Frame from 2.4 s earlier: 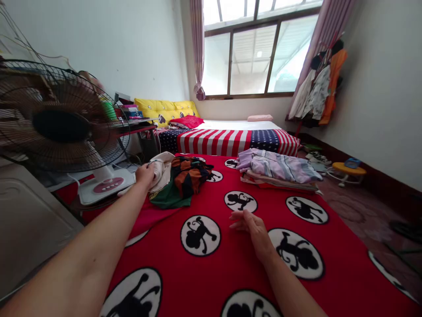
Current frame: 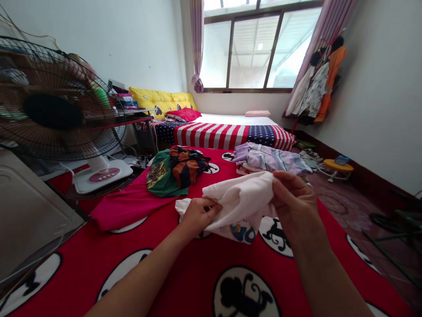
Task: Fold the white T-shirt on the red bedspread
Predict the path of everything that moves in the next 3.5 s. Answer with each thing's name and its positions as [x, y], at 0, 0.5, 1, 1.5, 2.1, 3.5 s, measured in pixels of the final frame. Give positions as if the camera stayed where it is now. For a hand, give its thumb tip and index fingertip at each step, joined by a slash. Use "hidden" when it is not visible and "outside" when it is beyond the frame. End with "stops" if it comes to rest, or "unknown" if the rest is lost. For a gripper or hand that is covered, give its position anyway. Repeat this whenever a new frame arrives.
white T-shirt: [236, 204] [222, 202] [216, 248] [223, 216] [237, 197] [233, 224]
left hand: [220, 206]/[220, 210] [200, 179]/[199, 187] [221, 218]/[223, 207] [189, 182]/[186, 182] [169, 164]/[164, 163] [198, 184]/[196, 183]
right hand: [272, 180]/[275, 173] [259, 183]/[265, 177] [244, 228]/[234, 216] [284, 181]/[285, 187] [297, 175]/[322, 161] [320, 163]/[322, 153]

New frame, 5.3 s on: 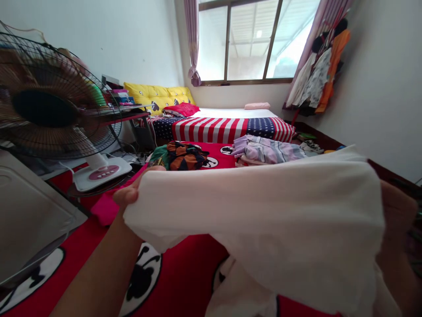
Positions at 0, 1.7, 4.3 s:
white T-shirt: [277, 220] [211, 229] [228, 250]
left hand: [142, 183]/[164, 173] [135, 197]/[138, 198] [217, 181]/[219, 180]
right hand: [346, 166]/[323, 164] [335, 286]/[326, 290] unknown

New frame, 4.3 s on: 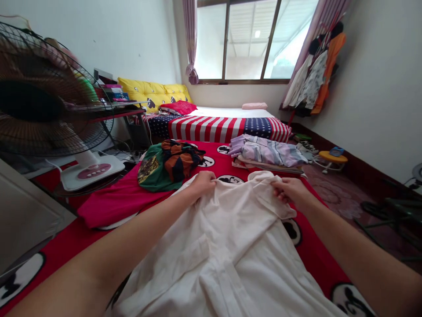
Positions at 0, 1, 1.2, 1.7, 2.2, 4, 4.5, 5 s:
white T-shirt: [224, 251] [231, 241] [234, 239] [231, 234] [235, 233] [236, 234] [238, 241] [231, 236]
left hand: [214, 180]/[215, 179] outside/[166, 311] [210, 225]/[214, 214] [217, 208]/[213, 189] [221, 187]/[215, 175] [178, 213]/[171, 205] [174, 226]/[174, 205] [181, 182]/[174, 181]

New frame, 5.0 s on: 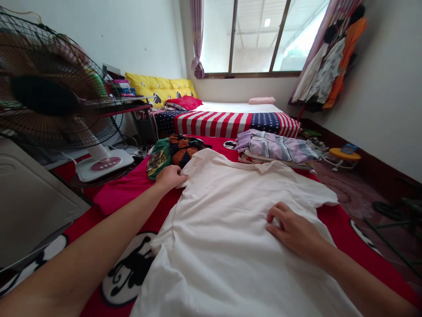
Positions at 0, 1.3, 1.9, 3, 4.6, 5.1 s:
white T-shirt: [237, 229] [247, 242] [269, 240] [262, 229] [261, 226] [266, 235]
left hand: [188, 176]/[181, 175] [173, 261]/[161, 267] outside [232, 193]/[229, 186] [240, 200]/[236, 185] [239, 199]/[236, 185]
right hand: [270, 225]/[269, 224] [232, 193]/[237, 180] [256, 177]/[256, 173] [253, 181]/[253, 183] [257, 196]/[252, 192] [319, 197]/[326, 197]

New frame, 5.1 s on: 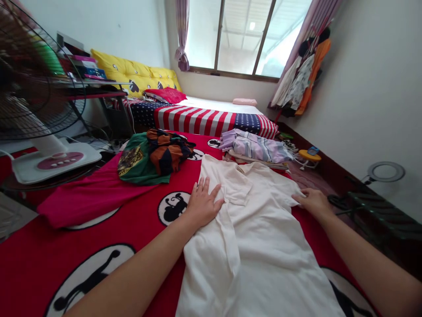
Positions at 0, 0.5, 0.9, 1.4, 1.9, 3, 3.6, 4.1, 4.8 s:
white T-shirt: [247, 233] [244, 243] [247, 253] [241, 250] [228, 238] [234, 222] [233, 222] [233, 227] [233, 251]
left hand: [223, 200]/[220, 185] [230, 209]/[229, 189] [227, 200]/[227, 182] [235, 175]/[235, 171] [216, 181]/[214, 171] [230, 199]/[240, 193] [213, 180]/[214, 174] [229, 189]/[228, 179] [223, 197]/[225, 181]
right hand: [293, 195]/[298, 194] [268, 174]/[264, 166] [318, 287]/[321, 278] [316, 312]/[311, 309] unknown

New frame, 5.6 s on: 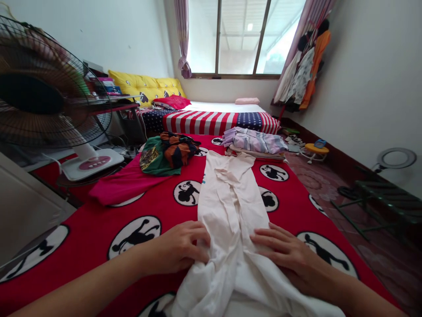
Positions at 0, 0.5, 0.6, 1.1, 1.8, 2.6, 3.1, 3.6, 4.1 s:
white T-shirt: [231, 225] [238, 196] [231, 193] [233, 204] [226, 208] [229, 209] [226, 201] [233, 206] [234, 207]
left hand: [198, 255]/[213, 266] [211, 187]/[210, 193] [211, 175]/[212, 184] [210, 207]/[212, 208] [214, 167]/[213, 163] [220, 176]/[223, 174] [200, 215]/[201, 206] [225, 189]/[228, 187] [241, 187]/[244, 182]
right hand: [274, 263]/[253, 254] [256, 195]/[253, 200] [253, 189]/[250, 195] [259, 210]/[256, 204] [214, 178]/[215, 170] [225, 166]/[228, 166] [219, 162]/[224, 156] [263, 175]/[266, 184] [255, 186]/[256, 191]

